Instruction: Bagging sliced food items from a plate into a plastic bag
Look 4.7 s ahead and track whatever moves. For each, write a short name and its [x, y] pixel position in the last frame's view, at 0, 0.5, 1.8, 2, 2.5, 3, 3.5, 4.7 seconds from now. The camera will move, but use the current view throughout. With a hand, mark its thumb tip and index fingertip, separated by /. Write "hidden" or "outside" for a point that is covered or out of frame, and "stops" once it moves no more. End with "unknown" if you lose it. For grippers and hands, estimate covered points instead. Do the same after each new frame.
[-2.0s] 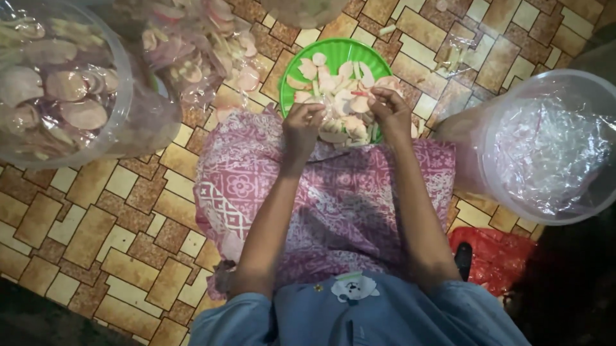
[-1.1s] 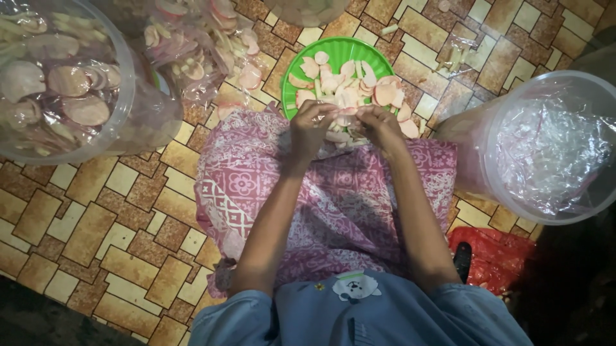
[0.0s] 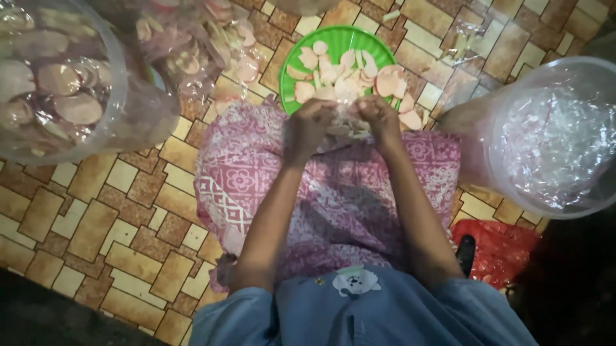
small clear plastic bag of sliced food: [346, 117] [338, 118] [337, 141] [334, 143] [333, 140] stops
left hand: [334, 112]/[337, 106] [331, 112]/[330, 103] [337, 143]/[329, 113] [336, 143]/[330, 117] [340, 136]/[332, 111] [330, 123]/[330, 105] [332, 123]/[331, 107] [338, 121]/[335, 118]
right hand: [359, 102]/[359, 100] [347, 116]/[350, 107] [345, 130]/[346, 123] [342, 134]/[345, 126] [342, 135]/[345, 120] [342, 130]/[346, 117] [339, 133]/[343, 117] [339, 125]/[341, 118]

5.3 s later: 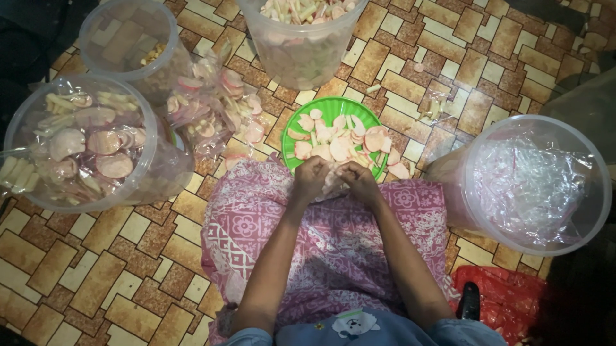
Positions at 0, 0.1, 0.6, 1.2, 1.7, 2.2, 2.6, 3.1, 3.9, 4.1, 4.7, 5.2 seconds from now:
right hand: [336, 173]/[337, 169] [335, 176]/[336, 171] [337, 174]/[338, 172] [337, 171]/[338, 168] [339, 170]/[342, 167] [348, 162]/[349, 161] stops

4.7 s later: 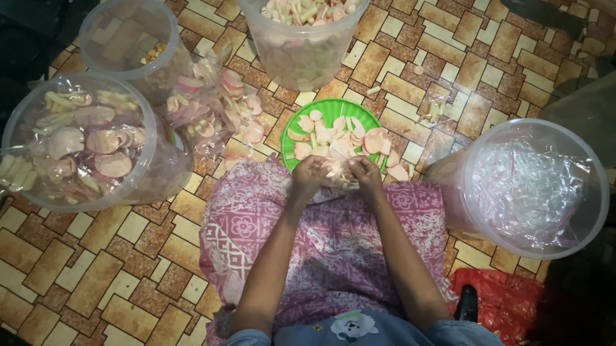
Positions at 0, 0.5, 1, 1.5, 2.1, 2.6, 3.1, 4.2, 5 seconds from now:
small clear plastic bag of sliced food: [338, 173] [338, 174] [334, 179] stops
left hand: [330, 169]/[325, 160] [334, 168]/[329, 164] [336, 166]/[332, 164] [330, 170]/[328, 169] [329, 171]/[327, 174] [331, 174]/[329, 175] [327, 166]/[328, 172] stops
right hand: [350, 162]/[350, 162] [350, 161]/[350, 161] [344, 165]/[345, 164] [342, 166]/[342, 166] [337, 175]/[336, 172] [336, 175]/[335, 172] stops

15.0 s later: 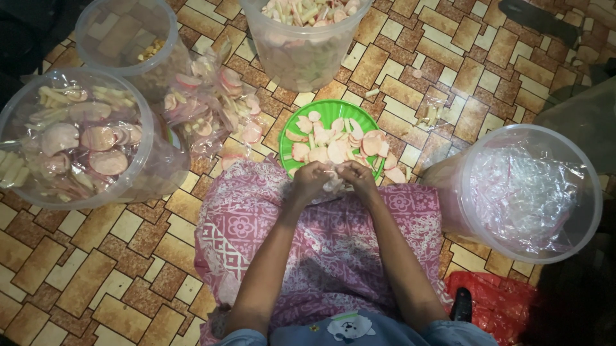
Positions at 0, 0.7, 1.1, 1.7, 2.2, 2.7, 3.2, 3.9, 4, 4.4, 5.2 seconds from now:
left hand: [333, 177]/[332, 171] [330, 174]/[330, 171] [331, 173]/[330, 172] [329, 173]/[329, 172] [325, 172]/[327, 171] [324, 170]/[326, 169] [319, 168]/[322, 168] stops

